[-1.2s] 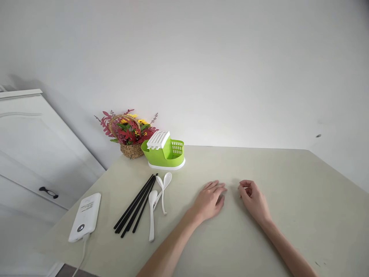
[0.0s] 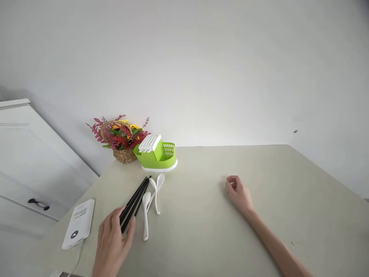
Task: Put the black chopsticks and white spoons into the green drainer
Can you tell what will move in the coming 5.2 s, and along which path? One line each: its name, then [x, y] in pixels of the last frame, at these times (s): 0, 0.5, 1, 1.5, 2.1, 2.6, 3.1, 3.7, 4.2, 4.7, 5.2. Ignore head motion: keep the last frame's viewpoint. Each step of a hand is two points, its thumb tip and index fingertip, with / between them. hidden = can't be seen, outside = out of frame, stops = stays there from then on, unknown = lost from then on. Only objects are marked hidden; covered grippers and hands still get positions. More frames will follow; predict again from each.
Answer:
bunch of black chopsticks: [133, 205] [133, 203] [132, 201] [125, 200] [200, 201] [207, 200] [210, 205] [212, 216] stops
left hand: [133, 220]/[128, 208] [129, 215]/[125, 207] [124, 210]/[126, 209] [119, 216]/[120, 208] [194, 212]/[194, 209] [195, 223]/[201, 205] [209, 217]/[208, 205] [160, 204]/[145, 195] [160, 199]/[145, 190] [160, 201]/[145, 197] [156, 199]/[153, 205]
right hand: [228, 182]/[228, 182] [228, 182]/[228, 182] [228, 183]/[228, 182] [228, 184]/[228, 183] [228, 183]/[227, 182] [226, 184]/[221, 182] stops

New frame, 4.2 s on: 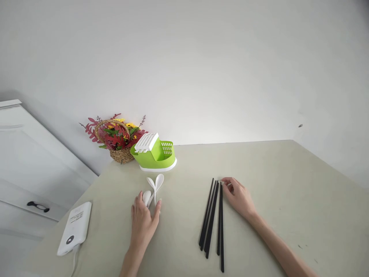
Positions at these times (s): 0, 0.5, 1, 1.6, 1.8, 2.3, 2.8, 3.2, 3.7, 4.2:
bunch of white spoons: [152, 195] [153, 195] [153, 194] [191, 195] [224, 197] [242, 205] [245, 207] [246, 212] stops
left hand: [158, 200]/[142, 191] [158, 203]/[143, 198] [153, 200]/[151, 206] [191, 204]/[192, 205] [221, 208]/[223, 210] [241, 214]/[239, 212] [246, 219]/[243, 212] [246, 215]/[235, 208] [157, 152]/[144, 140] [161, 153]/[152, 143]
right hand: [225, 185]/[222, 183] [225, 185]/[222, 183] [225, 184]/[222, 182] [237, 177]/[234, 176] [251, 174]/[248, 171] [265, 173]/[262, 170] [264, 173]/[260, 170] [264, 174]/[260, 171] stops

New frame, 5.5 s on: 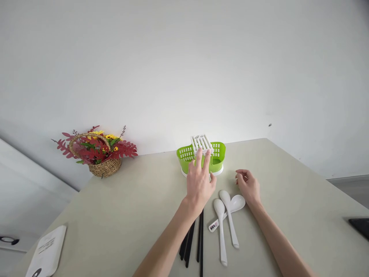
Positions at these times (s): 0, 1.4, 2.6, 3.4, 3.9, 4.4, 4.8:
pair of black chopsticks: hidden [189, 222] [189, 222] [188, 221] [188, 222] [173, 205] [167, 199]
left hand: [209, 173]/[211, 150] [179, 190]/[181, 190] [190, 201]/[187, 206] [190, 203]/[187, 206] [190, 209]/[188, 207] [176, 206]/[177, 203] [172, 204]/[175, 200]
right hand: [239, 176]/[236, 173] [238, 173]/[236, 169] [227, 172]/[224, 166] [225, 174]/[222, 171] [235, 173]/[238, 167] [235, 175]/[236, 168] [235, 176]/[235, 170]

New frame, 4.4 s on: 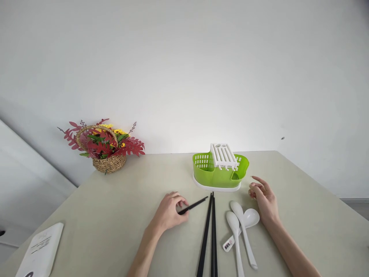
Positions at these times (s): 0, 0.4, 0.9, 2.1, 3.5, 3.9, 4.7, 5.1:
pair of black chopsticks: [182, 211] [176, 203] [176, 204] [178, 203] [164, 191] [186, 197] [195, 204] [196, 204]
left hand: [186, 212]/[188, 209] [181, 209]/[185, 205] [180, 209]/[183, 206] [180, 207]/[183, 206] [165, 184]/[171, 190] [180, 187]/[181, 197] [187, 193]/[190, 204] [190, 194]/[193, 207]
right hand: [251, 185]/[252, 178] [250, 186]/[249, 179] [248, 188]/[247, 182] [248, 186]/[248, 182] [248, 184]/[247, 181] [247, 186]/[243, 188] [230, 217]/[223, 208] [228, 215]/[222, 207]

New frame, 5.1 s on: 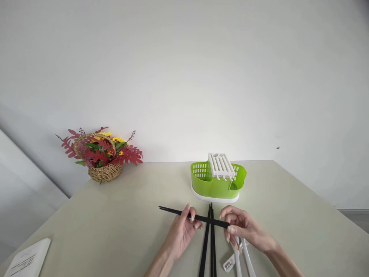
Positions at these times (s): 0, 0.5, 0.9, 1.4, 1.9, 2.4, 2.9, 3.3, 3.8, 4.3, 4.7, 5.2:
pair of black chopsticks: [195, 216] [192, 215] [191, 215] [192, 205] [193, 204] [179, 195] [174, 158] [201, 156] [205, 158] stops
left hand: [189, 205]/[192, 220] [190, 206]/[195, 221] [189, 205]/[199, 215] [186, 202]/[190, 202] [188, 204]/[190, 204] [175, 194]/[174, 194] [175, 158]/[173, 159] [207, 154]/[203, 159] [209, 157]/[206, 158] [178, 162]/[180, 168] [206, 214]/[200, 223] [208, 232]/[203, 233]
right hand: [228, 229]/[222, 220] [224, 223]/[221, 218] [222, 217]/[220, 218] [223, 213]/[218, 211] [222, 209]/[220, 210] [240, 201]/[237, 205] [263, 191]/[259, 192] [255, 190]/[250, 192] [253, 188]/[249, 192] [252, 190]/[248, 194] [250, 192]/[248, 196] [249, 192]/[246, 197]

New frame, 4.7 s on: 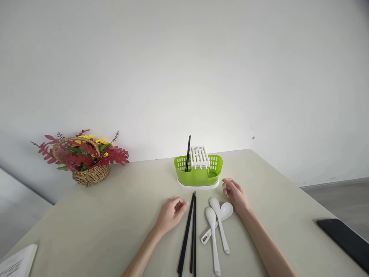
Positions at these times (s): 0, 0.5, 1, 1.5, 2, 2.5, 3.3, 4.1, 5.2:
pair of black chopsticks: [186, 232] [186, 232] [186, 233] [176, 234] [160, 207] [158, 210] [161, 211] [157, 217] [167, 215]
left hand: [188, 204]/[183, 212] [190, 219]/[185, 220] [190, 220]/[184, 223] [181, 219]/[178, 218] [166, 206]/[165, 207] [164, 206]/[162, 208] [166, 208]/[176, 211] [168, 213]/[182, 219] [177, 219]/[185, 213]
right hand: [225, 180]/[224, 183] [224, 180]/[223, 184] [223, 181]/[222, 184] [223, 182]/[222, 185] [224, 182]/[222, 185] [223, 185]/[222, 187] [188, 214]/[189, 207] [154, 200]/[165, 210] [162, 201]/[175, 210]

